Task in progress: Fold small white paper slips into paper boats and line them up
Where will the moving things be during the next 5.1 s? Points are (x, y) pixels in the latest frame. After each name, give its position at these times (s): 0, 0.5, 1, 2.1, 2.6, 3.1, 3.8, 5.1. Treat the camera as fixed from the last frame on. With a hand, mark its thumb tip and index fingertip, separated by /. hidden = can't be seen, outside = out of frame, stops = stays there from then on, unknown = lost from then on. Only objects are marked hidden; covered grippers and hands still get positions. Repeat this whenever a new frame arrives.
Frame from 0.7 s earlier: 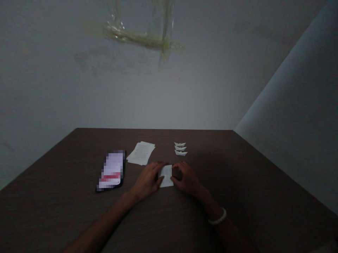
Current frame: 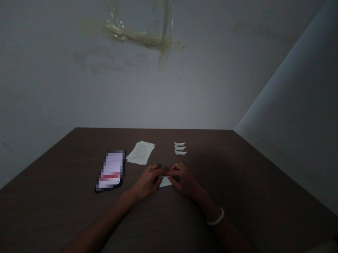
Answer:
small white folded paper slip: (166, 181) (167, 181) (166, 180) (168, 174) stops
left hand: (162, 177)/(168, 174) (162, 178)/(164, 174) (161, 177)/(164, 175) (159, 183)/(164, 184) (158, 179)/(164, 179) unknown
right hand: (170, 177)/(167, 175) (170, 176)/(169, 177) (169, 177)/(171, 177) (172, 176)/(170, 166) (169, 179)/(168, 178) (171, 175)/(169, 174) (173, 176)/(169, 172) (172, 178)/(170, 171)

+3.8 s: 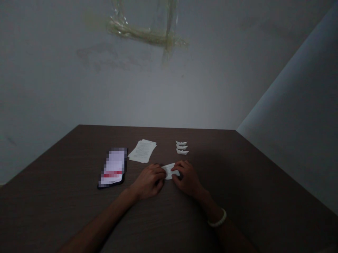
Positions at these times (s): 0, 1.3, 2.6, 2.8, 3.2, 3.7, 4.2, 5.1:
left hand: (162, 180)/(167, 181) (162, 180)/(166, 182) (161, 176)/(162, 178) (162, 175)/(163, 177) (162, 174)/(163, 177) stops
right hand: (174, 175)/(171, 171) (173, 177)/(171, 170) (170, 180)/(169, 175) (170, 180)/(169, 175) (171, 180)/(169, 175) (170, 181)/(168, 176) (168, 181)/(168, 176) (166, 178)/(168, 176)

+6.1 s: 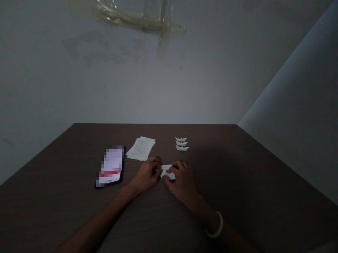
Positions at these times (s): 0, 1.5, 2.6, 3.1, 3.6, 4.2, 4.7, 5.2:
left hand: (161, 170)/(161, 172) (160, 170)/(162, 170) (165, 178)/(162, 171) (161, 175)/(162, 171) (156, 172)/(161, 170) (154, 169)/(160, 169) (152, 168)/(158, 169) (155, 169)/(158, 169)
right hand: (165, 176)/(167, 174) (166, 177)/(164, 171) (169, 180)/(164, 171) (168, 179)/(164, 171) (166, 177)/(164, 171) (166, 178)/(162, 173) (166, 180)/(157, 172) (166, 180)/(156, 172)

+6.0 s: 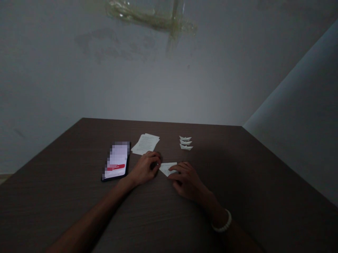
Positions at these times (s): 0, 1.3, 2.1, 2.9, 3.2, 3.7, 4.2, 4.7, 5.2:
left hand: (159, 165)/(161, 166) (157, 167)/(161, 165) (157, 167)/(161, 165) (156, 167)/(161, 165) (157, 169)/(163, 167) (164, 176)/(165, 177) (166, 180)/(168, 173) (167, 179)/(168, 178) (167, 176)/(170, 179)
right hand: (174, 181)/(167, 180) (172, 181)/(169, 182) (168, 178)/(162, 172) (173, 180)/(168, 179) (174, 181)/(170, 182) (177, 181)/(169, 172) (176, 178)/(170, 173) (176, 175)/(172, 176) (178, 172)/(175, 172)

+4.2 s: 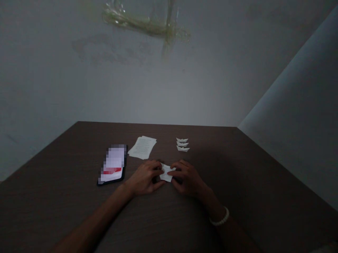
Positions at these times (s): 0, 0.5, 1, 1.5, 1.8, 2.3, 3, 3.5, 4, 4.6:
left hand: (163, 182)/(165, 175) (164, 181)/(166, 180) (164, 178)/(167, 181) (167, 181)/(168, 185) (166, 180)/(166, 185) (166, 184)/(167, 184) (166, 185)/(170, 184) (166, 184)/(167, 186) stops
right hand: (173, 180)/(167, 175) (173, 177)/(170, 178) (175, 174)/(172, 174) (174, 173)/(174, 173) (172, 172)/(174, 171) (172, 173)/(174, 173) (174, 178)/(173, 177) (173, 175)/(173, 177) (171, 173)/(172, 174) (171, 173)/(172, 173)

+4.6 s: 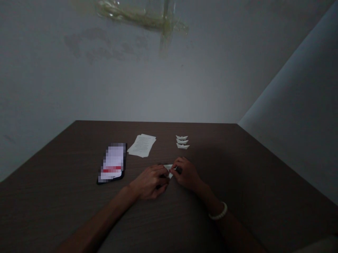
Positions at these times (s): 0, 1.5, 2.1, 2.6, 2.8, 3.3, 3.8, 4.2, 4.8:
left hand: (166, 186)/(167, 187) (165, 184)/(169, 184) (166, 185)/(169, 185) (166, 185)/(172, 182) stops
right hand: (171, 171)/(172, 171) (173, 168)/(174, 169) (173, 168)/(174, 168) (172, 168)/(174, 169) (173, 168)/(174, 166) (173, 171)/(172, 172) (172, 174)/(172, 171) (173, 170)/(173, 171) (176, 165)/(176, 166)

